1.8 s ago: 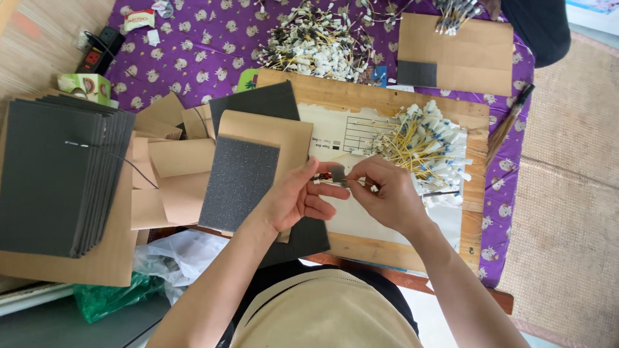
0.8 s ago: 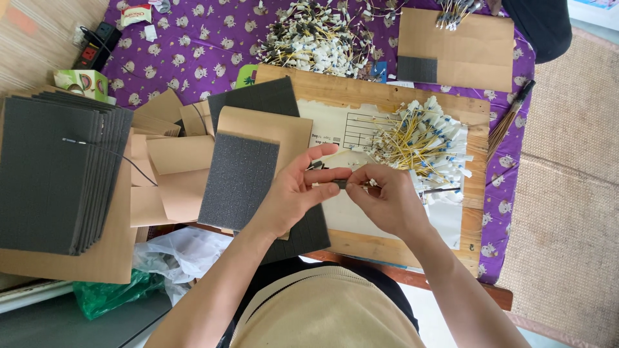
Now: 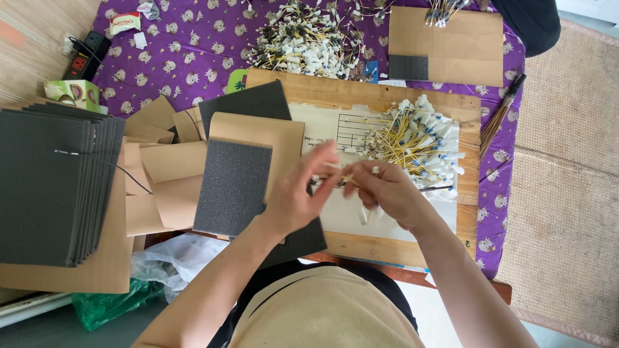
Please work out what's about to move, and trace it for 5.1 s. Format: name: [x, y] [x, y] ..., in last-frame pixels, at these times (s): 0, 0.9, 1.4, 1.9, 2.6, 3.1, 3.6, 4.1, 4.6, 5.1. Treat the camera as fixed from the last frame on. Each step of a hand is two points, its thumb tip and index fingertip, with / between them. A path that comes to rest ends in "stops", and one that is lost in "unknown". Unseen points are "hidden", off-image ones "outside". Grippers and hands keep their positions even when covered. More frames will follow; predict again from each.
yellow wire with white connectors: [343, 172] [321, 173] hidden hidden hidden hidden hidden hidden hidden hidden
yellow wire with white connectors: hidden hidden [328, 176] [327, 178] [331, 176] [333, 177] [338, 186] [342, 185] [341, 193] [323, 153]
small grey foam strip: hidden hidden hidden [258, 214] [325, 183] [329, 182] [326, 185] [331, 183] [330, 193] [307, 150]
left hand: [336, 176]/[331, 140] [298, 176]/[301, 177] [266, 233]/[277, 208] [267, 233]/[254, 222] [323, 188]/[319, 189] [330, 175]/[320, 183] [305, 161]/[334, 177] [317, 169]/[326, 165] [341, 201]/[343, 175] [304, 142]/[307, 127]
right hand: [353, 169]/[342, 176] [332, 173]/[328, 172] [338, 179]/[337, 174] [336, 179]/[337, 176] [337, 182]/[333, 177] [338, 185]/[334, 177] [342, 188]/[339, 187] [349, 186]/[342, 189] [348, 199]/[346, 204] [413, 158]/[408, 154]

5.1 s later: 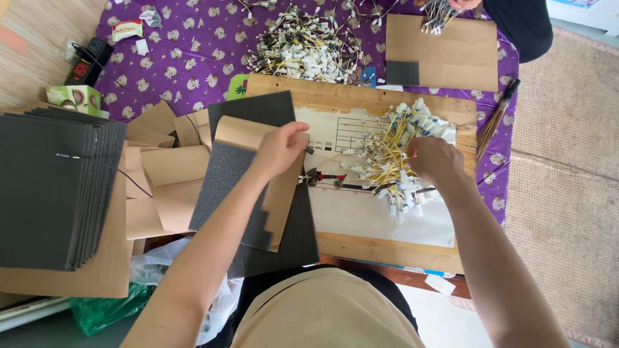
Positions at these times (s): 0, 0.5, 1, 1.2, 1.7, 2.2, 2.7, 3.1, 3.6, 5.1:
yellow wire with white connectors: hidden [411, 132] [321, 175] [326, 175] [331, 173] [339, 176] [343, 182] [340, 181] [341, 182] [322, 155]
small grey foam strip: hidden [260, 221] [254, 214] [305, 191] [325, 181] [330, 180] [328, 184] [328, 178] [329, 178] [306, 154]
left hand: [305, 142]/[309, 127] [254, 232]/[263, 216] [271, 211]/[265, 209] [305, 195]/[298, 178] [325, 185]/[320, 187] [329, 186]/[329, 203] [324, 181]/[328, 177] [329, 184]/[329, 173] [307, 159]/[326, 160] [264, 177]/[272, 160]
right hand: [412, 158]/[406, 155] [418, 131]/[419, 127] [322, 174]/[322, 173] [335, 179]/[331, 175] [337, 182]/[329, 170] [343, 175]/[339, 172] [340, 183]/[346, 186] [345, 180]/[341, 180] [344, 184]/[342, 186] [406, 162]/[412, 162]

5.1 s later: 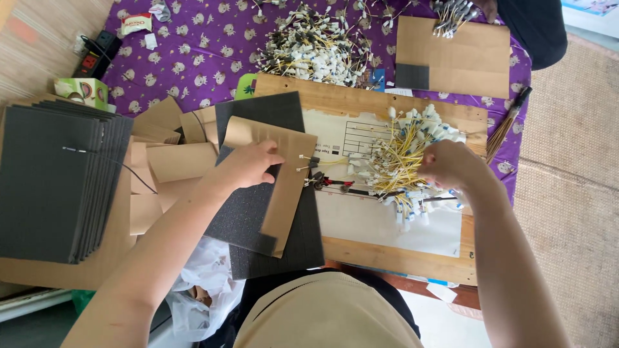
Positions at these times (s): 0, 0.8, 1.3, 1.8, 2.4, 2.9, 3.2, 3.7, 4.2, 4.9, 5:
yellow wire with white connectors: [418, 170] [334, 180] [343, 182] [347, 176] [352, 190] [353, 193] [350, 191] [326, 164] stops
yellow wire with white connectors: hidden hidden hidden hidden hidden hidden hidden [404, 155] [389, 170] [332, 180] [334, 179]
small grey foam strip: [274, 166] [291, 175] [335, 186] [340, 177] [342, 189] [345, 193] [328, 180] [311, 166] stops
small grey foam strip: hidden hidden hidden hidden hidden hidden hidden hidden [260, 168] [296, 173] [301, 180]
left hand: [271, 180]/[280, 163] [298, 174]/[287, 152] [333, 191]/[329, 189] [330, 191]/[336, 211] [346, 198]/[334, 171] [344, 208]/[340, 170] [347, 195]/[355, 188] [273, 165]/[282, 153] [264, 181]/[255, 165] [294, 177]/[284, 170] [300, 183]/[291, 163]
right hand: [416, 171]/[422, 171] [346, 186]/[341, 181] [347, 187]/[344, 180] [350, 174]/[349, 174] [357, 191]/[355, 191] [358, 196]/[357, 199] [357, 195]/[350, 199] [405, 152]/[406, 156] [391, 175]/[388, 167] [334, 183]/[335, 179] [337, 183]/[336, 179]

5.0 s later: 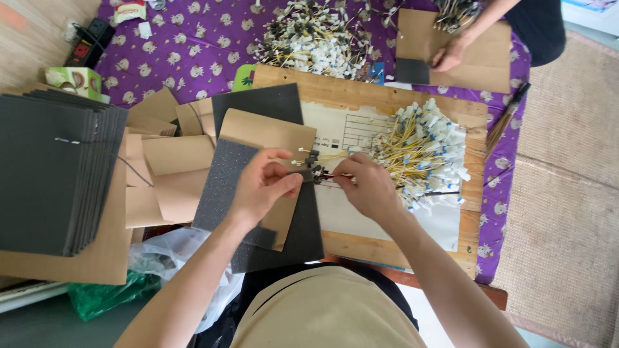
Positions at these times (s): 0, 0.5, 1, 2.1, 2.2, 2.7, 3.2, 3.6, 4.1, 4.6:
yellow wire with white connectors: [335, 175] [339, 178] [343, 178] [349, 181] [350, 187] [354, 187] [357, 189] [353, 188] [309, 131] [309, 131]
small grey foam strip: [302, 176] [333, 182] [334, 185] [336, 176] [337, 177] [339, 188] [343, 185] [324, 162] [300, 134] [300, 134]
left hand: [301, 179]/[291, 158] [333, 189]/[328, 189] [336, 192]/[330, 191] [323, 162]/[348, 184] [319, 159]/[348, 183] [343, 198]/[347, 171] [330, 173]/[339, 160] [352, 195]/[352, 177] [267, 146]/[282, 137] [256, 175]/[250, 159]
right hand: [337, 179]/[337, 175] [345, 184]/[336, 172] [346, 183]/[336, 171] [352, 181]/[348, 181] [352, 187]/[351, 187] [355, 190]/[352, 189] [355, 190]/[355, 190] [360, 195]/[354, 192] [381, 183]/[370, 181] [387, 171]/[378, 172]

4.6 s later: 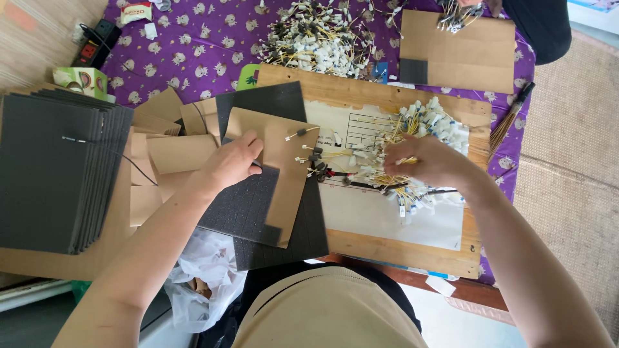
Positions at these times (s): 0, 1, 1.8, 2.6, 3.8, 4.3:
yellow wire with white connectors: [392, 162] [338, 172] [343, 174] [349, 174] [356, 178] [347, 152]
small grey foam strip: [257, 159] [301, 165] [338, 180] [340, 180] [343, 176] [319, 147]
left hand: [258, 173]/[252, 156] [303, 173]/[290, 169] [338, 182]/[334, 183] [331, 189]/[345, 204] [332, 168]/[333, 143] [336, 147]/[334, 138]
right hand: [388, 168]/[379, 169] [350, 178]/[342, 175] [363, 184]/[342, 167] [360, 172]/[353, 167] [362, 185]/[357, 184] [410, 145]/[403, 140]

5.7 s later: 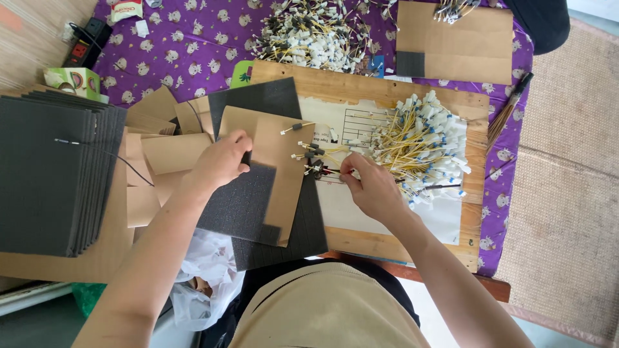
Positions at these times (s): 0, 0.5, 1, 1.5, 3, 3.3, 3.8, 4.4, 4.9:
yellow wire with white connectors: [337, 172] [336, 171] [339, 173] [343, 173] [344, 180] [330, 146] stops
bunch of yellow wires: hidden hidden hidden hidden hidden hidden [413, 154] [439, 138] [363, 162]
small grey foam strip: [247, 157] [306, 177] [333, 180] [337, 177] [331, 180] [323, 167] [311, 146] stops
small grey foam strip: hidden hidden hidden hidden hidden hidden [238, 148] [235, 159] [251, 151]
left hand: [244, 170]/[248, 152] [301, 178]/[294, 172] [330, 182]/[327, 182] [338, 177]/[340, 198] [341, 185]/[343, 162] [314, 138]/[317, 127] [235, 148]/[248, 134] [232, 166]/[232, 151] [261, 153]/[242, 153]
right hand: [344, 178]/[346, 172] [348, 178]/[344, 172] [346, 178]/[344, 172] [347, 172]/[346, 171] [347, 189]/[344, 192] [410, 167]/[390, 145] [407, 165]/[398, 131] [422, 137]/[456, 154] [342, 161]/[345, 163]

